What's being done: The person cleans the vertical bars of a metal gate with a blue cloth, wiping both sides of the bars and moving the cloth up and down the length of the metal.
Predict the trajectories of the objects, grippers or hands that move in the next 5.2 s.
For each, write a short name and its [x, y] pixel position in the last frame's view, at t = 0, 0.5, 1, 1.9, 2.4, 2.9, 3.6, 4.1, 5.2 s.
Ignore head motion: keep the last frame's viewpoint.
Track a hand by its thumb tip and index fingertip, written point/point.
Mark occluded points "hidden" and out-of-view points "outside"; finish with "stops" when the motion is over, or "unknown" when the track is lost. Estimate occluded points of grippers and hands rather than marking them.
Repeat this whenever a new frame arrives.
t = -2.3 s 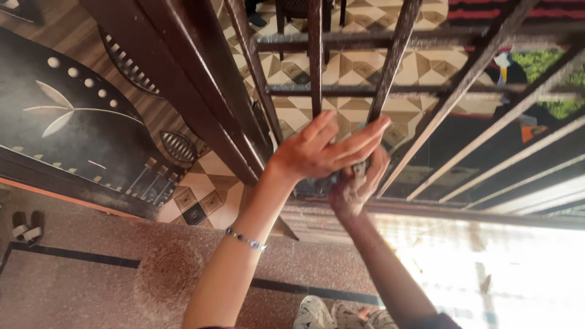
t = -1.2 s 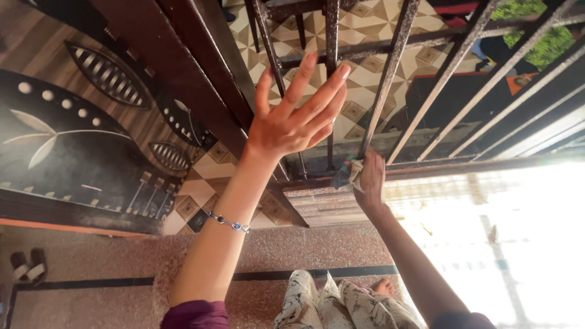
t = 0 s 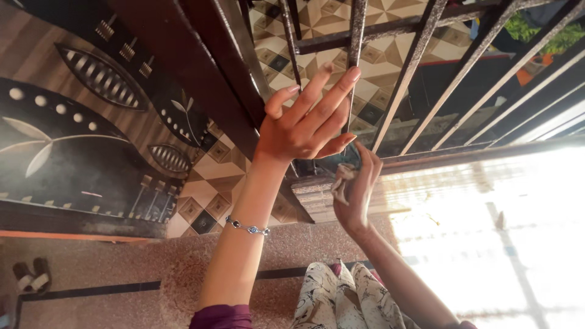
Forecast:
blue cleaning cloth: [344, 174] [315, 177] [316, 187] [321, 183] [296, 177] [309, 190] [346, 184] [313, 180] [372, 175]
left hand: [350, 132]/[343, 101] [356, 129]/[339, 126] [347, 143]/[332, 128] [350, 128]/[324, 121] [351, 124]/[325, 126] [356, 124]/[329, 125] [356, 127]/[322, 124] [349, 129]/[317, 125] [347, 111]/[292, 84]
right hand: [345, 166]/[362, 141] [314, 157]/[322, 140] [313, 178]/[330, 160] [333, 195]/[320, 190] [298, 192]/[297, 179] [311, 195]/[311, 184] [345, 189]/[351, 172] [317, 182]/[321, 180] [387, 177]/[381, 167]

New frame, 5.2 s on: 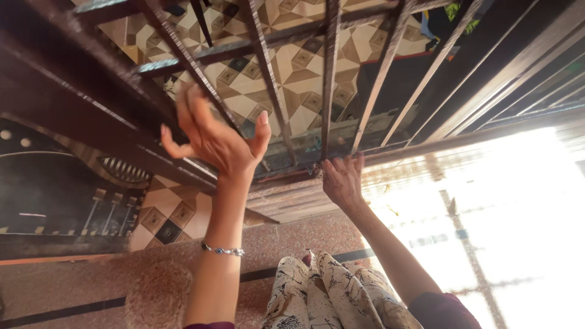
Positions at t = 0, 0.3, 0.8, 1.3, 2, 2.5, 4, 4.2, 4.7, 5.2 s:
blue cleaning cloth: [316, 170] [339, 170] [397, 151] [324, 162] [304, 172] [384, 159] [427, 153] [450, 164] outside [558, 68]
left hand: [262, 112]/[204, 90] [271, 113]/[202, 95] [241, 114]/[220, 99] [278, 110]/[276, 107] [281, 102]/[277, 101] [250, 116]/[236, 106] [476, 114]/[441, 77] [484, 105]/[440, 83] [465, 105]/[436, 102] [463, 112]/[431, 109]
right hand: [331, 171]/[324, 162] [350, 167]/[340, 160] [392, 164]/[395, 151] [329, 172]/[328, 171] [311, 176]/[304, 169] [391, 161]/[390, 150] [433, 153]/[429, 146] [456, 171]/[460, 160] outside [496, 96]/[513, 84]

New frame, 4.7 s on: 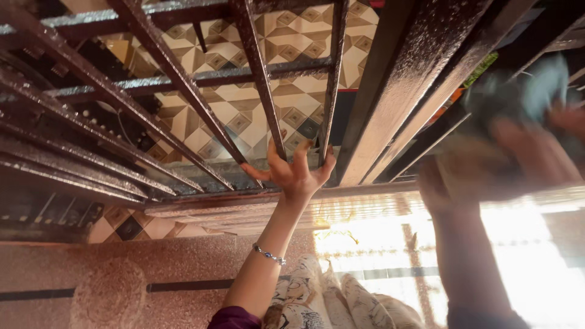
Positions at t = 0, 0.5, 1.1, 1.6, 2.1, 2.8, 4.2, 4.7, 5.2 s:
blue cleaning cloth: [516, 105] [398, 127] [371, 143] [379, 132] [353, 183] [389, 120] [351, 182] [340, 178] [455, 126]
left hand: [331, 148]/[307, 141] [324, 154]/[301, 148] [320, 156]/[295, 147] [318, 149]/[295, 138] [310, 145]/[289, 142] [373, 140]/[345, 129] [348, 191]/[345, 180] [344, 185]/[343, 187] [457, 130]/[442, 113]
right hand: [457, 133]/[491, 102] [360, 143]/[361, 136] [339, 152]/[342, 156] [350, 142]/[357, 140] [352, 192]/[341, 191] [385, 127]/[404, 100] [446, 142]/[457, 127] [435, 151]/[448, 135] [507, 131]/[531, 124]

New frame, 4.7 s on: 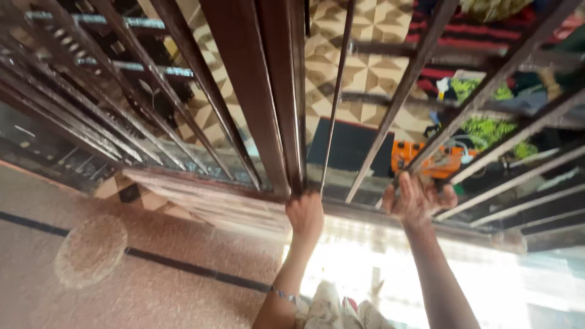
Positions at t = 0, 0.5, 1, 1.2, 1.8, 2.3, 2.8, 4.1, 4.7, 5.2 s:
blue cleaning cloth: [311, 190] [386, 153] [362, 155] [350, 177] [418, 145] [390, 171] [382, 196] [390, 196] [423, 232] [469, 176]
left hand: [312, 197]/[311, 199] [388, 158]/[377, 138] [372, 152]/[368, 148] [362, 174]/[354, 174] [431, 163]/[405, 130] [401, 176]/[394, 168] [375, 202]/[383, 184] [405, 202]/[390, 187] [416, 228]/[426, 226] [423, 183]/[437, 168]
right hand: [393, 186]/[403, 172] [445, 178]/[459, 174] [466, 150]/[462, 142] [460, 142]/[457, 136] [426, 156]/[438, 148] [450, 159]/[446, 150] [452, 159]/[454, 151] [453, 195]/[446, 199] [443, 224]/[436, 227] [470, 160]/[470, 161]

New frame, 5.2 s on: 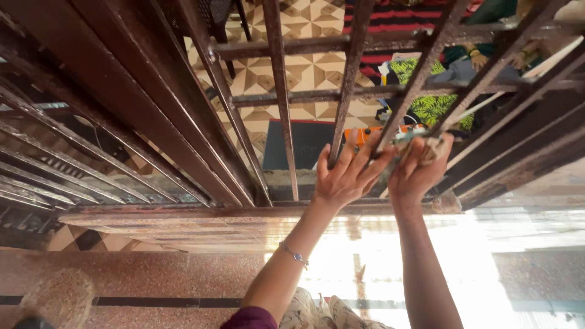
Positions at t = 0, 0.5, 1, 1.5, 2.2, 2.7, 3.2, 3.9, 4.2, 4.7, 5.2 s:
blue cleaning cloth: [422, 151] [391, 199] [485, 132] [449, 163] [421, 189] [394, 194] [391, 197] [394, 186] [392, 189] [396, 185] [397, 193]
right hand: [420, 136]/[420, 137] [388, 195]/[401, 185] [495, 120]/[493, 119] [452, 154]/[454, 146] [408, 195]/[432, 180] [395, 204]/[399, 189] [397, 195]/[396, 187] [395, 192]/[390, 188] [395, 188]/[392, 186] [394, 189]/[391, 189] [398, 197]/[399, 192]

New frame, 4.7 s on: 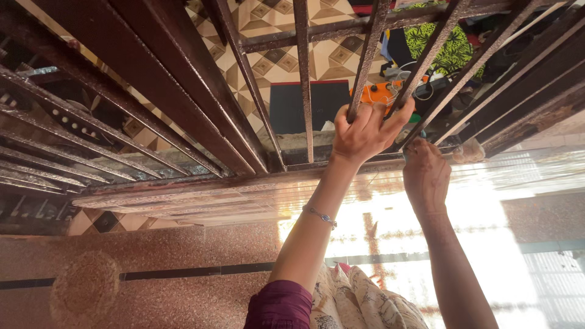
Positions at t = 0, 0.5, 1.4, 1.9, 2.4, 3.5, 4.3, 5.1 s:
blue cleaning cloth: [416, 142] [417, 150] [395, 148] [408, 154] [421, 161] [419, 154] [352, 160] [313, 152]
left hand: [406, 112]/[411, 99] [409, 111]/[414, 98] [411, 108]/[416, 96] [413, 110]/[417, 96] [412, 107]/[416, 94] [418, 117]/[427, 102] [311, 108]/[321, 91] [312, 115]/[318, 98]
right hand: [414, 147]/[411, 147] [419, 155]/[420, 149] [389, 152]/[386, 142] [355, 162]/[358, 158] [418, 172]/[415, 163] [400, 155]/[400, 155] [334, 161]/[328, 156] [313, 171]/[311, 159]

